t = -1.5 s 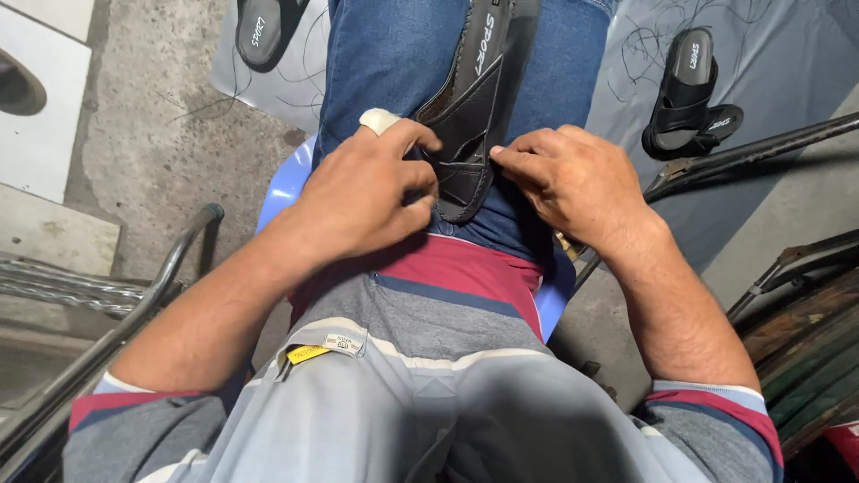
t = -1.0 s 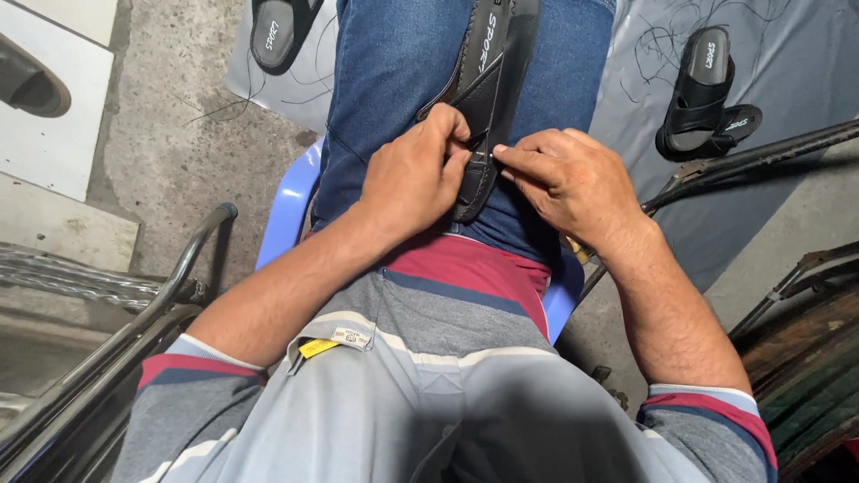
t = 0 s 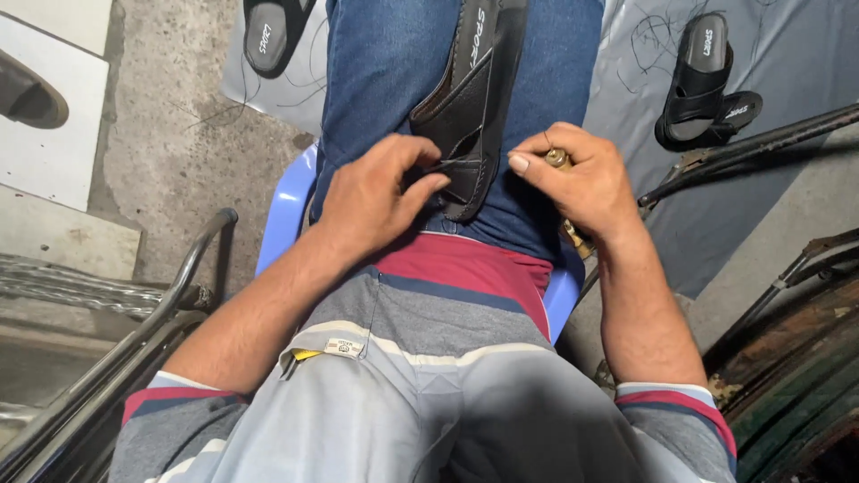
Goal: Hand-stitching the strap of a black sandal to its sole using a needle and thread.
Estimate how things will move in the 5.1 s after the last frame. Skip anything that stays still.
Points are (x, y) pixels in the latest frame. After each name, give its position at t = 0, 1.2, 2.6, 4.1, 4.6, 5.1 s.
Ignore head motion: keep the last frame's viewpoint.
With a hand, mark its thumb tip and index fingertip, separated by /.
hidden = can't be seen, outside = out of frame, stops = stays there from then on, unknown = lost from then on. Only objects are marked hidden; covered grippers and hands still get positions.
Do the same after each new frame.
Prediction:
black cross-strap sandal: (472, 102) (476, 102) (462, 109) (481, 96) (478, 103) (493, 90)
brass stitching awl: (556, 158) (610, 148) hidden (552, 167) hidden hidden
black stitching thread: (544, 138) (520, 148) (441, 174) (494, 172) hidden hidden
left hand: (441, 178)/(441, 155) (438, 177)/(438, 176) (420, 188)/(425, 182) (468, 177)/(476, 145) (8, 92)/outside (485, 172)/(467, 143)
right hand: (511, 166)/(513, 154) (576, 129)/(584, 92) unknown

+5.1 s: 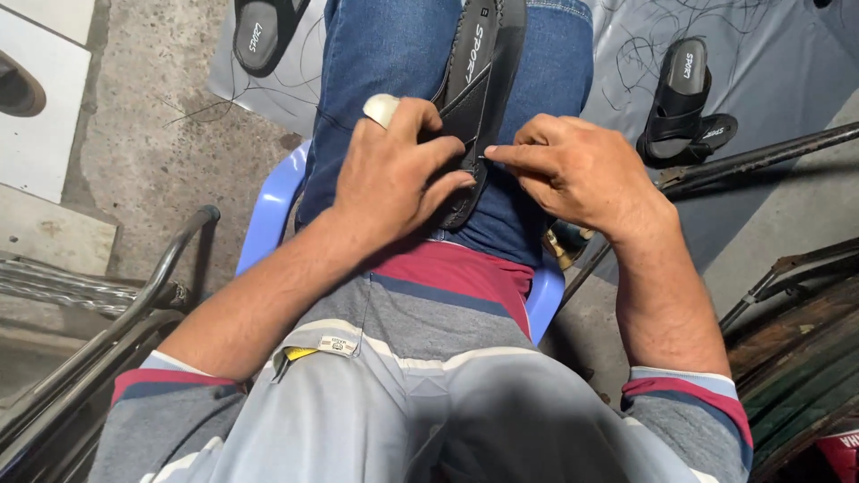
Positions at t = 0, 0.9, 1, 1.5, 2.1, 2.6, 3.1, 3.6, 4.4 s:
left hand: (470, 177)/(453, 147) (474, 173)/(470, 170) (473, 173)/(470, 170) (471, 172)/(471, 176) (468, 172)/(467, 171) (453, 195)/(462, 188) (451, 164)/(461, 144) (451, 171)/(458, 144) (441, 157)/(446, 137)
right hand: (518, 167)/(490, 152) (521, 165)/(487, 147) (521, 164)/(487, 147) (508, 167)/(486, 148) (495, 159)/(482, 148) (505, 165)/(485, 158) (497, 168)/(481, 154) (508, 177)/(482, 157) (485, 166)/(472, 155)

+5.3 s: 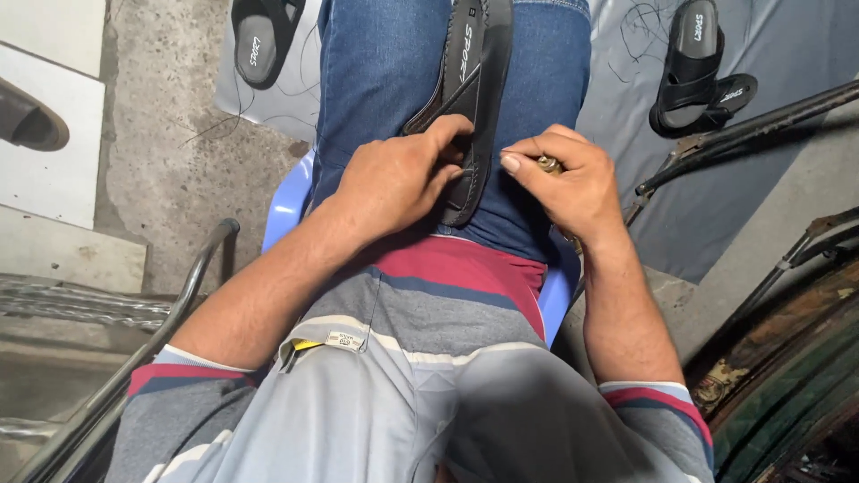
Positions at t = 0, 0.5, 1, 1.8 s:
brass stitching awl: (548, 164) (510, 170) (822, 118) (539, 154)
black stitching thread: (481, 164) (455, 166) (449, 173) hidden
left hand: (452, 171)/(468, 128) (443, 178)/(451, 136) (428, 180)/(418, 181) (471, 192)/(454, 129)
right hand: (502, 164)/(501, 155) (479, 168)/(469, 161) (830, 89)/(832, 56) (515, 144)/(505, 136)

